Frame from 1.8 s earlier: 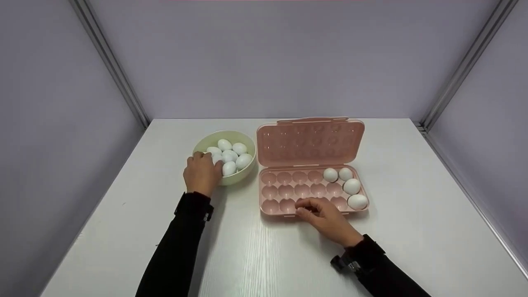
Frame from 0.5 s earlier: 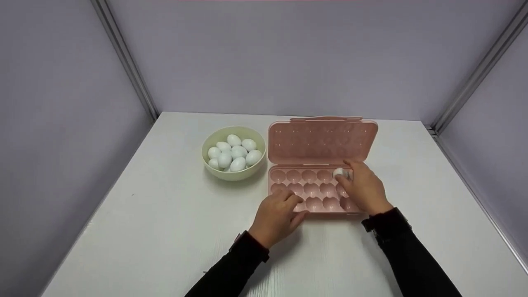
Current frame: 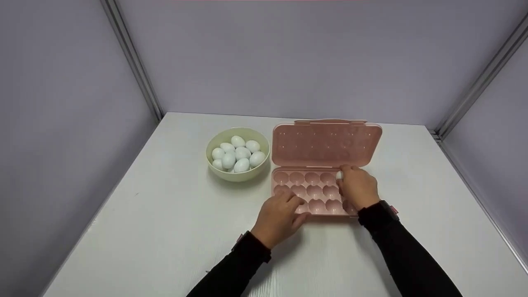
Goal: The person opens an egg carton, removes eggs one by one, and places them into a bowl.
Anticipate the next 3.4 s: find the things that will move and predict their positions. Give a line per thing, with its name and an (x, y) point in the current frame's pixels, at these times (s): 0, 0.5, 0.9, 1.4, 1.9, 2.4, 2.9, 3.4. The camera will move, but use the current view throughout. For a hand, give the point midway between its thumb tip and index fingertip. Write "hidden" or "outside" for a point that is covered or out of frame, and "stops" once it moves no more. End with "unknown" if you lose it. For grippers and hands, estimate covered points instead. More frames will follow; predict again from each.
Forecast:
white egg: (340, 176) (334, 175) (315, 192) (310, 202) (310, 203) (304, 196) (229, 150) (215, 151)
left hand: (304, 209) (304, 205) (305, 194) (312, 201) (313, 203) (304, 196) (229, 149) (214, 149)
right hand: (340, 176) (334, 174) (317, 190) (310, 199) (310, 201) (313, 198) (315, 199) (326, 191)

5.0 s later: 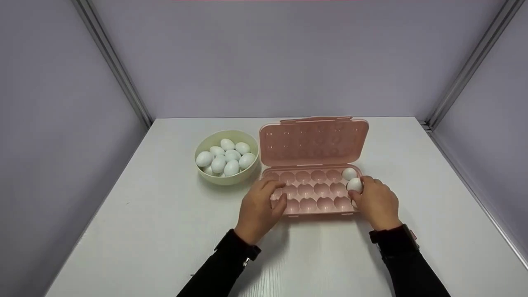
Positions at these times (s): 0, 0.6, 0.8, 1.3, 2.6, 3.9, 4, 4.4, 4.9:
white egg: hidden (359, 198) (351, 188) (305, 207) (304, 211) (224, 164) (222, 164) (218, 165) (218, 167)
left hand: (284, 190) (291, 199) (292, 199) (305, 208) (305, 212) (223, 163) (221, 162) (217, 164) (216, 166)
right hand: (356, 188) (358, 190) (346, 180) (306, 201) (303, 206) stops

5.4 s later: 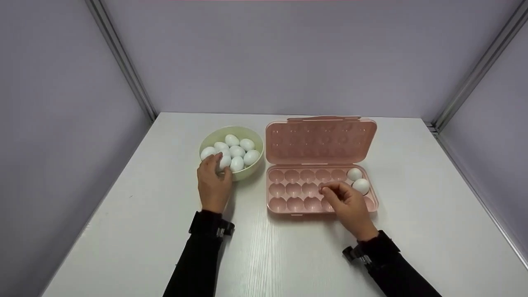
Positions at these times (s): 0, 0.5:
right hand: (321, 189) (355, 178)

